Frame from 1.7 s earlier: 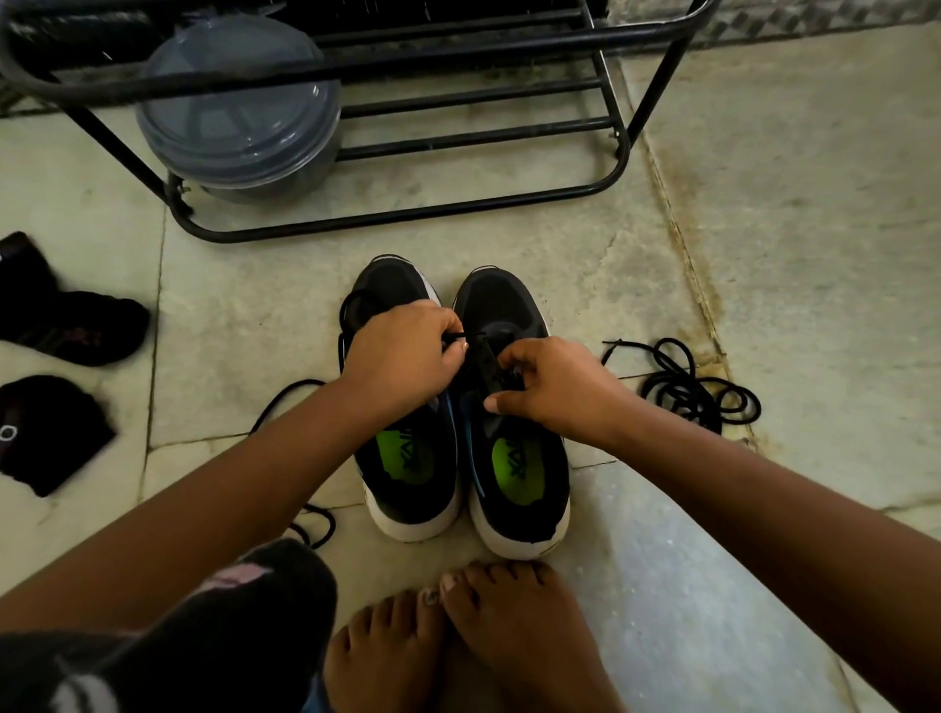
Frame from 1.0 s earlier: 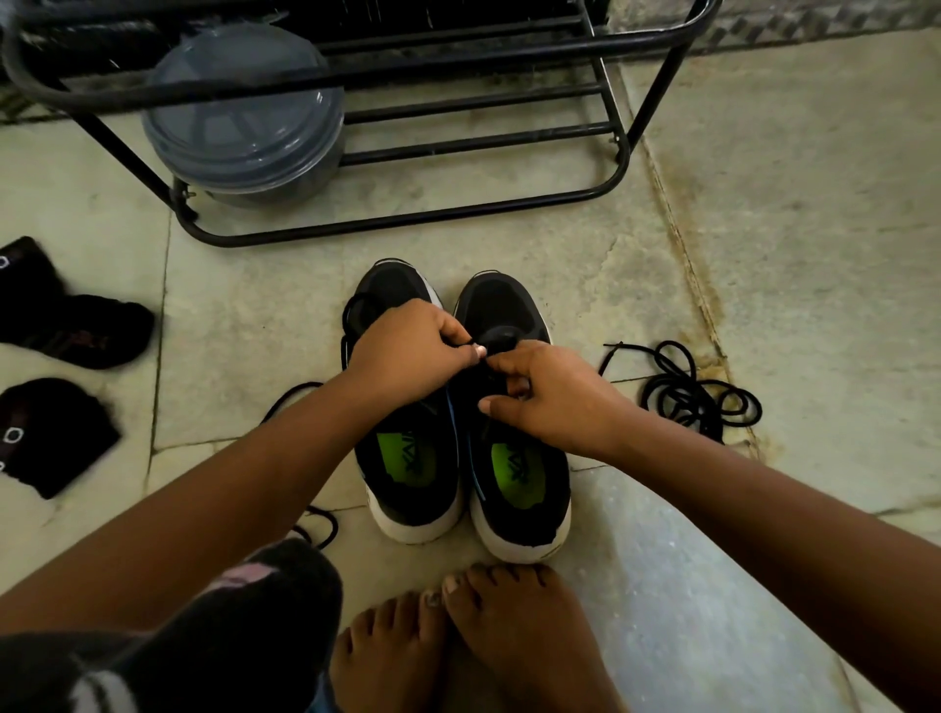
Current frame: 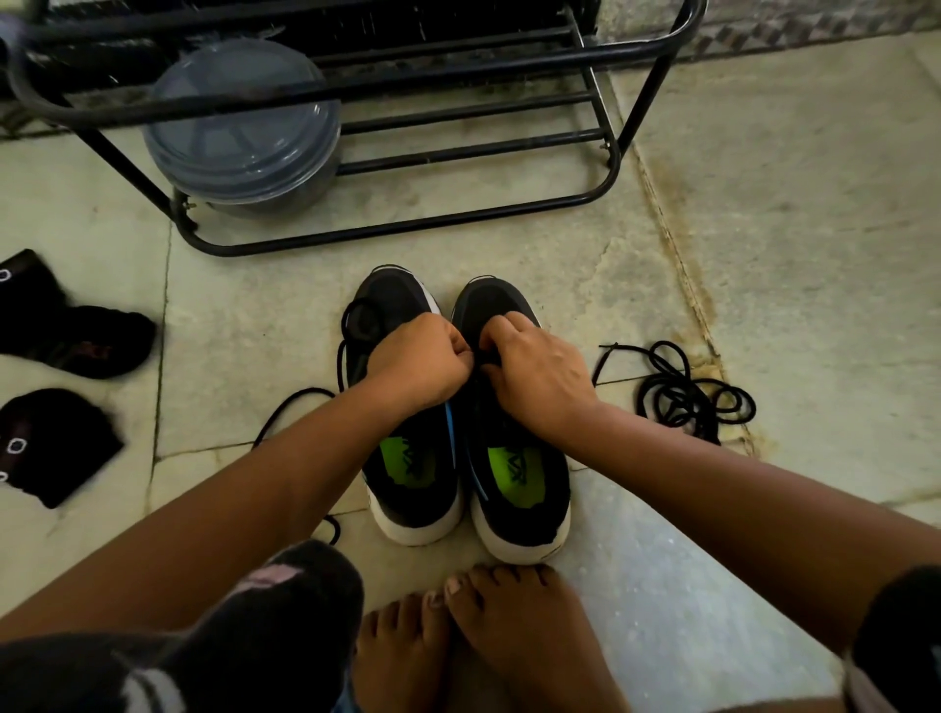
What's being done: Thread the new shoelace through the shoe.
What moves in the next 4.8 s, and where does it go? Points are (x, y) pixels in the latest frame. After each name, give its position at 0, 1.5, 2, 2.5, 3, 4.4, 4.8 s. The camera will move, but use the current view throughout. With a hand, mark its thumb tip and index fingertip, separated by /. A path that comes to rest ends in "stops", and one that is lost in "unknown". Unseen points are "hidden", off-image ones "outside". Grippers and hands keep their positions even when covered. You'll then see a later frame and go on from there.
black shoelace: (469, 360) (466, 353) (468, 354) (468, 358) (479, 364) (460, 357) (451, 354)
left hand: (469, 350)/(470, 366) (476, 351)/(476, 353) (480, 351)/(478, 352) (482, 352)/(479, 353) (496, 372)/(475, 377) (466, 366)/(473, 372) (475, 363)/(470, 364)
right hand: (484, 357)/(481, 337) (489, 364)/(488, 356) (487, 360)/(489, 355) (490, 362)/(490, 356) (491, 373)/(483, 361) (474, 349)/(475, 343) (493, 376)/(512, 328)

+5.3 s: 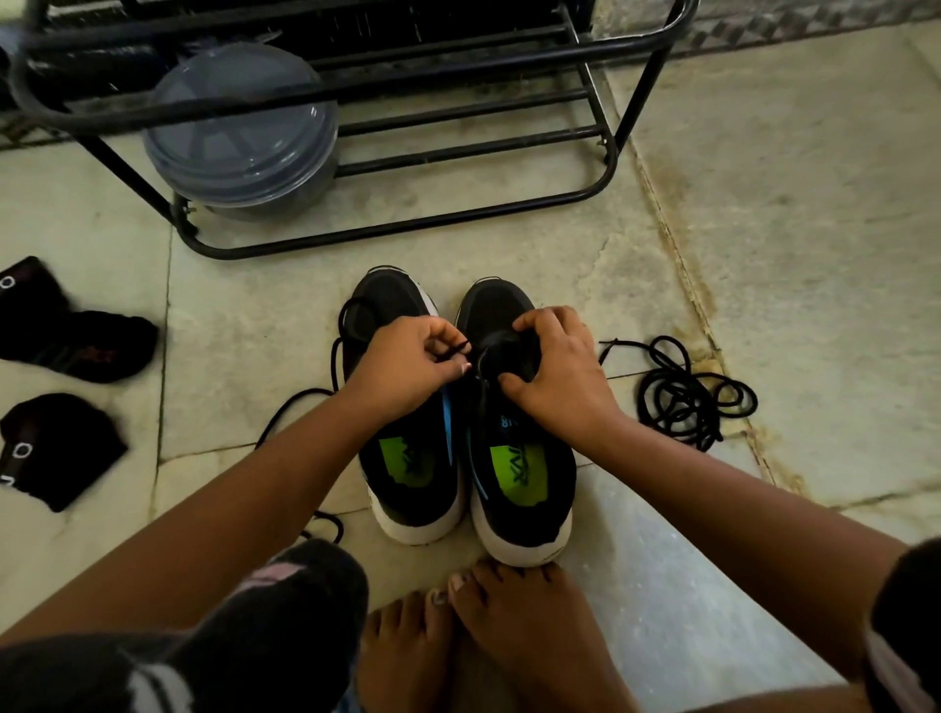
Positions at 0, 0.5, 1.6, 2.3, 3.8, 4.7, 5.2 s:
black sneaker with green insole: (515, 422) (514, 423) (514, 423) (512, 423) (507, 428) (516, 420) (535, 425)
black shoelace: (454, 351) (454, 344) (465, 343) (459, 342) (493, 338) (517, 331) (496, 299)
left hand: (467, 366)/(470, 351) (470, 342)/(471, 330) (471, 346)/(472, 331) (471, 340)/(465, 315) (496, 344)/(494, 324) (499, 332)/(510, 327) (483, 247)/(503, 238)
right hand: (500, 372)/(515, 319) (476, 386)/(485, 372) (485, 393)/(478, 363) (484, 393)/(476, 359) (499, 353)/(505, 360) (531, 329)/(531, 334) (564, 371)/(561, 382)

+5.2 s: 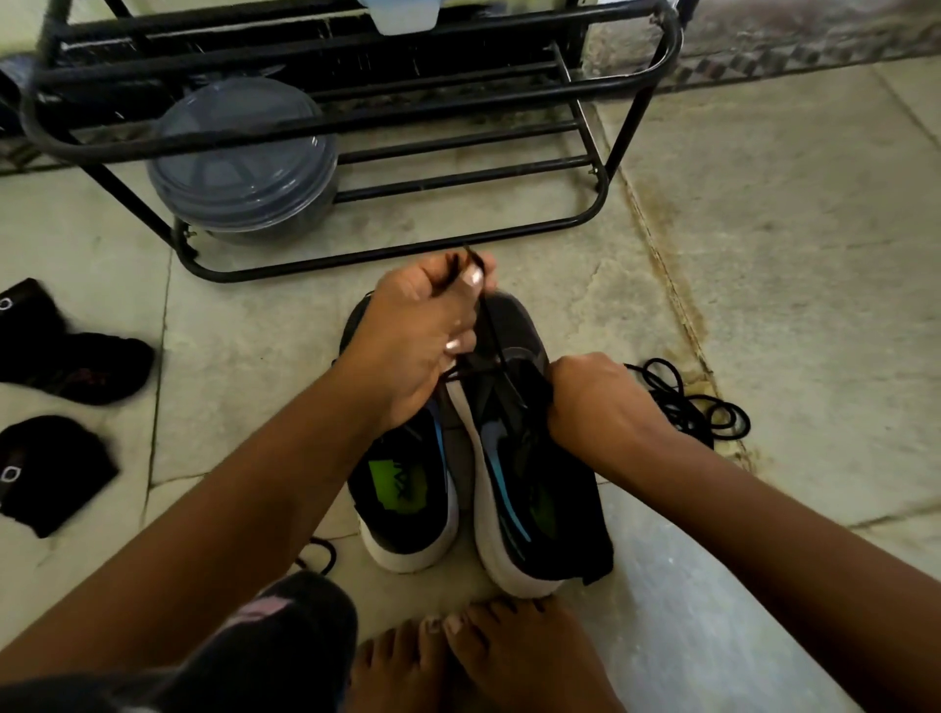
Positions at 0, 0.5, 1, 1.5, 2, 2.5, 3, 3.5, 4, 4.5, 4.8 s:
black sneaker with green insole: (529, 448) (533, 457) (539, 456) (539, 458) (538, 457) (537, 458) (538, 459) (541, 458) (538, 458) (538, 450) (535, 427)
black shoelace: (490, 323) (518, 387) (508, 353) (512, 356) (529, 382) (512, 380) (519, 382) (519, 379) (519, 379) (518, 369) (517, 351)
left hand: (476, 274)/(496, 266) (504, 385)/(501, 399) (499, 317)/(528, 310) (510, 328)/(531, 330) (514, 372)/(534, 369) (507, 369)/(504, 365) (511, 378)/(504, 373) (517, 374)/(500, 366) (520, 379)/(509, 373) (509, 365)/(516, 358) (472, 321)/(500, 334)
right hand: (558, 394)/(554, 405) (558, 388)/(554, 410) (557, 388)/(549, 406) (555, 389)/(544, 399) (531, 387)/(542, 389) (535, 385)/(537, 381) (537, 386)/(532, 385) (543, 374)/(558, 408) (536, 373)/(533, 374) (531, 346)/(532, 353) (538, 329)/(538, 335)

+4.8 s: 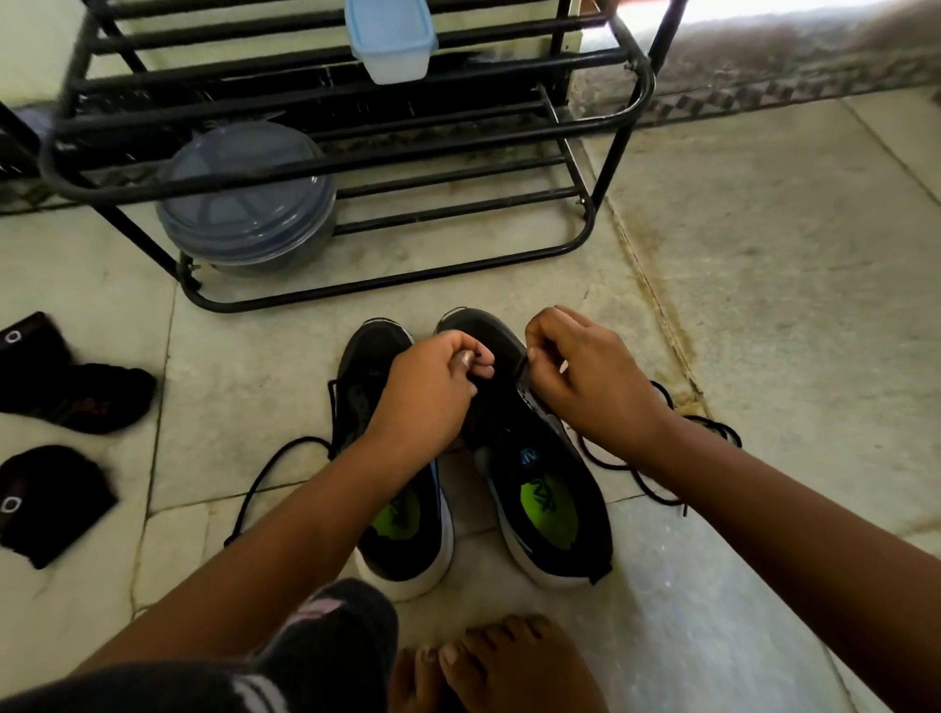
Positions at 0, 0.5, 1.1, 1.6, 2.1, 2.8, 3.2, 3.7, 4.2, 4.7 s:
black sneaker with green insole: (525, 448) (519, 494) stops
black shoelace: (507, 375) (510, 317) hidden hidden hidden outside outside (532, 66) (502, 307) (510, 343)
left hand: (463, 346)/(491, 358) (450, 204)/(468, 208) unknown
right hand: (526, 352)/(527, 359) (526, 205)/(528, 218) unknown

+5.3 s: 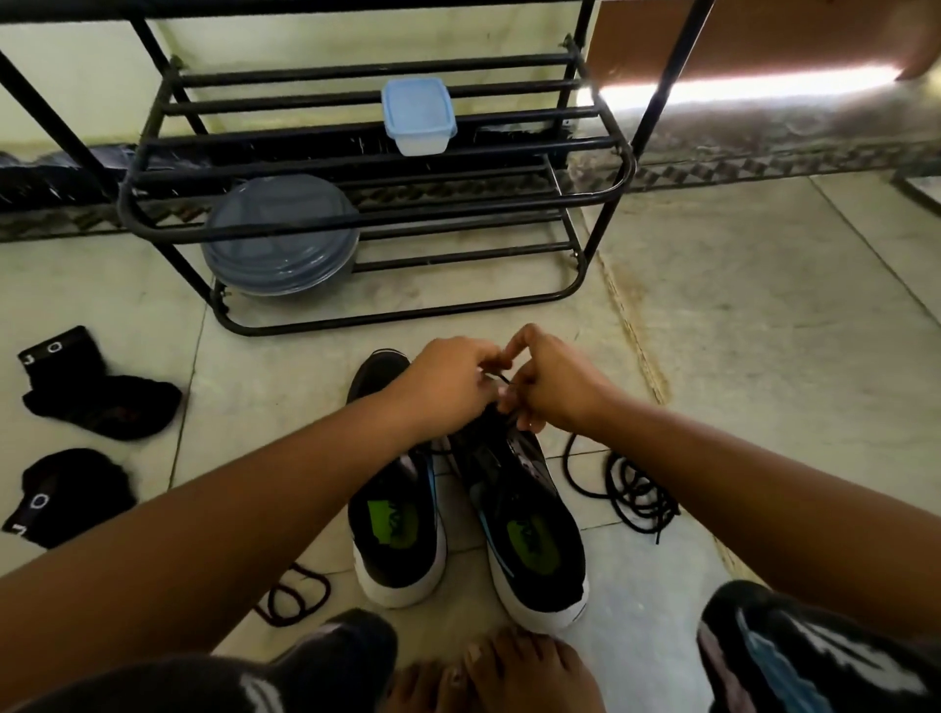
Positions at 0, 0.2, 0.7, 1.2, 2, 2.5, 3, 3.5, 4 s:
black shoelace: (500, 390) (492, 399) (503, 402) (477, 401) (507, 361) (510, 378) (494, 389) stops
left hand: (504, 386)/(507, 366) (491, 384)/(499, 381) (475, 450)/(465, 428) (455, 404)/(442, 372) (459, 394)/(457, 395) (482, 450)/(480, 446) (475, 449)/(468, 450) (473, 454)/(472, 454) (509, 457)/(492, 446)
right hand: (515, 386)/(505, 357) (501, 393)/(494, 361) (507, 376)/(506, 380) (475, 395)/(483, 364) (529, 348)/(536, 361) (535, 368)/(530, 356) (499, 416)/(497, 426) (499, 460)/(485, 455) (493, 449)/(486, 453)

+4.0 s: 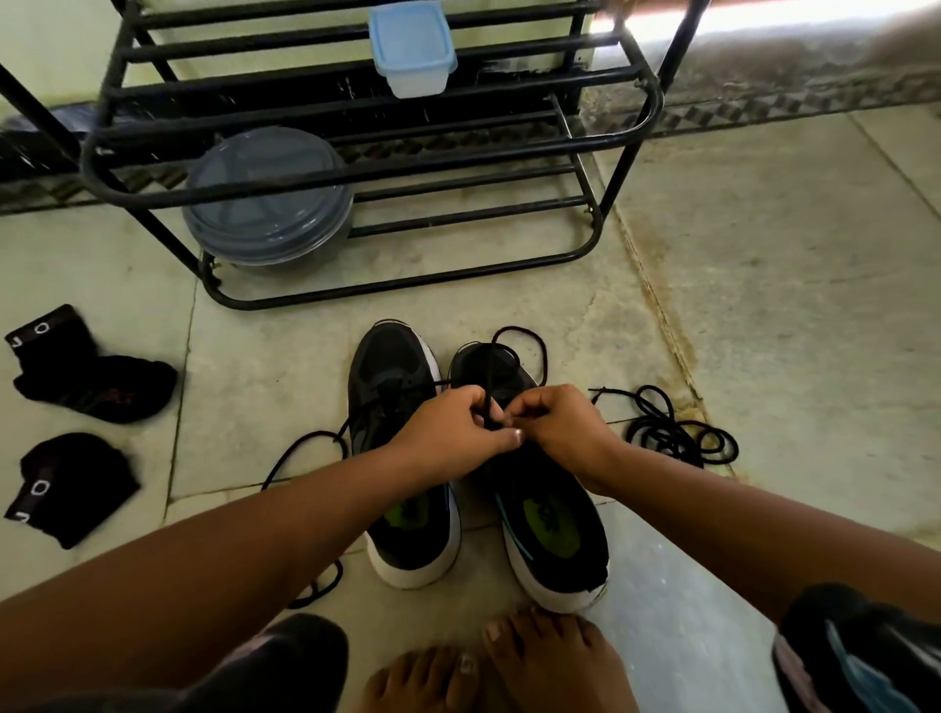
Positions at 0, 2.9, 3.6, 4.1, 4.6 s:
black shoelace: (507, 360) (543, 468) (512, 439) (526, 403) (553, 353)
left hand: (525, 432)/(505, 420) (535, 458)/(471, 386) (489, 397)/(476, 387) (538, 316)/(547, 351) (532, 283)/(544, 337)
right hand: (507, 423)/(499, 428) (494, 624)/(492, 644) (507, 671)/(507, 642) (528, 397)/(500, 368) (545, 346)/(529, 363)

